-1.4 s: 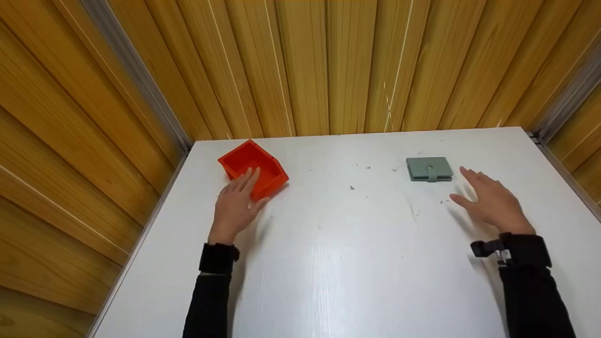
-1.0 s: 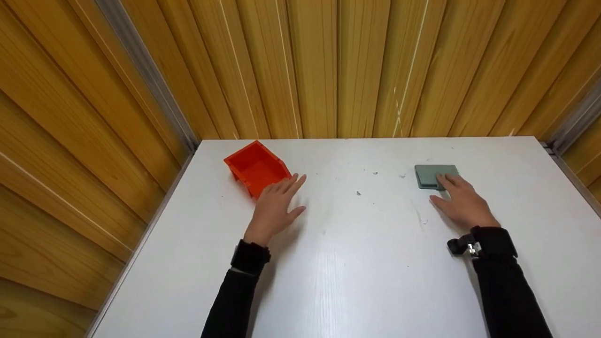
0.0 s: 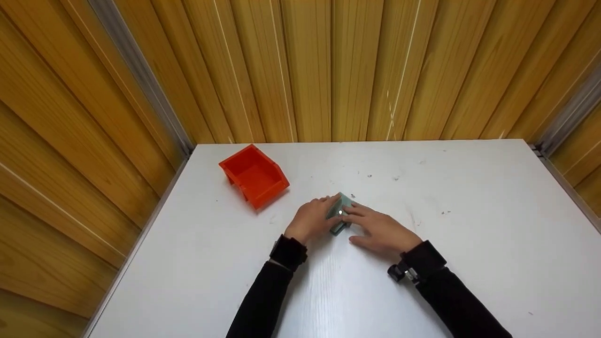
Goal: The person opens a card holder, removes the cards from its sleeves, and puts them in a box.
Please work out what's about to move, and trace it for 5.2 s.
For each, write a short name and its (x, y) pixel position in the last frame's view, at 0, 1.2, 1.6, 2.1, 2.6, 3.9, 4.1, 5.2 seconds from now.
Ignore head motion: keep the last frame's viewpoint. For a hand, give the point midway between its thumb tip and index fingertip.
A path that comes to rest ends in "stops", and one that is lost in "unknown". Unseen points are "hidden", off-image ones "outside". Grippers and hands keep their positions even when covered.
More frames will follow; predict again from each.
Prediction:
green card holder: (342, 213) (343, 214) (344, 214) (349, 209) (354, 208) (350, 212) (348, 213) (344, 212)
left hand: (345, 209) (346, 214) (347, 213) (356, 207) (366, 208) (349, 216) (345, 218) (353, 229)
right hand: (352, 230) (354, 222) (353, 223) (360, 218) (367, 216) (379, 216) (382, 219) (385, 219)

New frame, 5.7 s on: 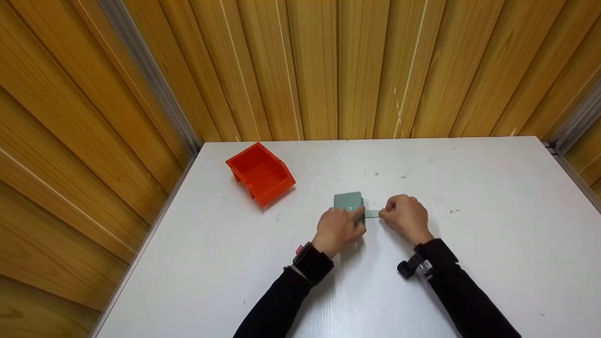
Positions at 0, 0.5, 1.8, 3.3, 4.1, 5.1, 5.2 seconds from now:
black VIP card: hidden (346, 213) (351, 212) (367, 211) stops
left hand: (367, 219) (339, 205) (330, 215) (346, 217) (360, 217) stops

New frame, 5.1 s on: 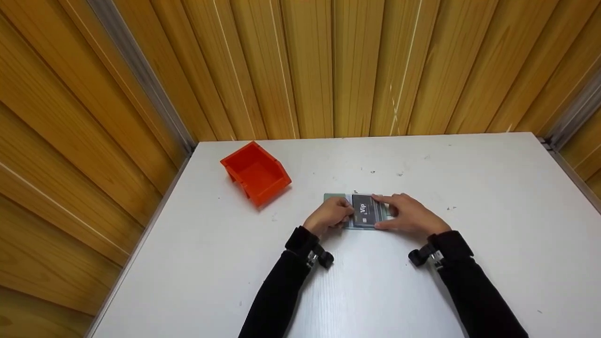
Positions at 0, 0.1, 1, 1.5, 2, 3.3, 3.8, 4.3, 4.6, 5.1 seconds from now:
black VIP card: (363, 209) (363, 210) (363, 209) (359, 209) (347, 209) (268, 168) (256, 175) (260, 177) stops
left hand: (357, 215) (358, 215) (357, 216) (353, 215) (342, 216) (266, 176) (254, 186) (258, 190) (262, 192) (266, 190)

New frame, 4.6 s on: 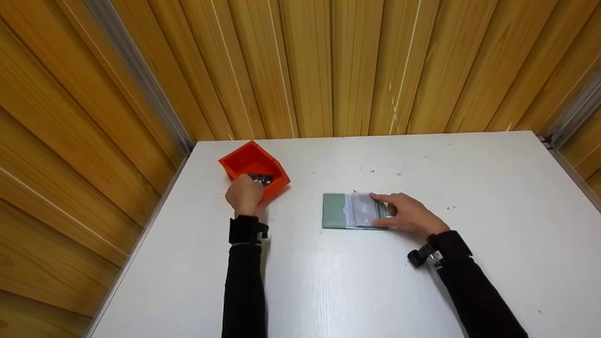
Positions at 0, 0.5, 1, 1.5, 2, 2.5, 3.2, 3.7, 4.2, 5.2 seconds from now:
left hand: (260, 192) (265, 190) (327, 209) (337, 220) (340, 216) (336, 214) (333, 217) (355, 206) (360, 211) (357, 213)
right hand: (376, 213) (376, 213) (375, 215) (378, 221) (368, 213) (362, 218) (376, 213) stops

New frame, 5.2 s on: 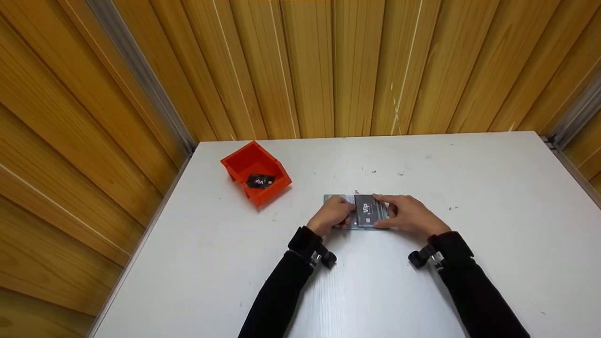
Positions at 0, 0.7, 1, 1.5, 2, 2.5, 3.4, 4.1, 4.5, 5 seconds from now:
black VIP card: (365, 209) (365, 210) (365, 210) (355, 209) (341, 206) (301, 171) (255, 176) (262, 180) (265, 180) (261, 184)
left hand: (359, 214) (360, 214) (359, 214) (349, 215) (335, 210) (298, 178) (254, 185) (249, 185) (256, 184) (343, 203)

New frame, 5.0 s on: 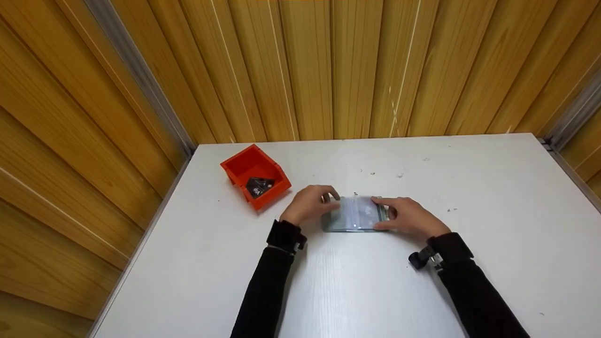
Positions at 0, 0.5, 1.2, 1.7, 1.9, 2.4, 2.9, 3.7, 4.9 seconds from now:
left hand: (342, 206) (349, 220) (352, 204) (349, 203) (348, 205) (348, 207) (345, 209) (362, 213) (354, 219)
right hand: (377, 216) (376, 219) (366, 221) (369, 218) (372, 216) (378, 216) stops

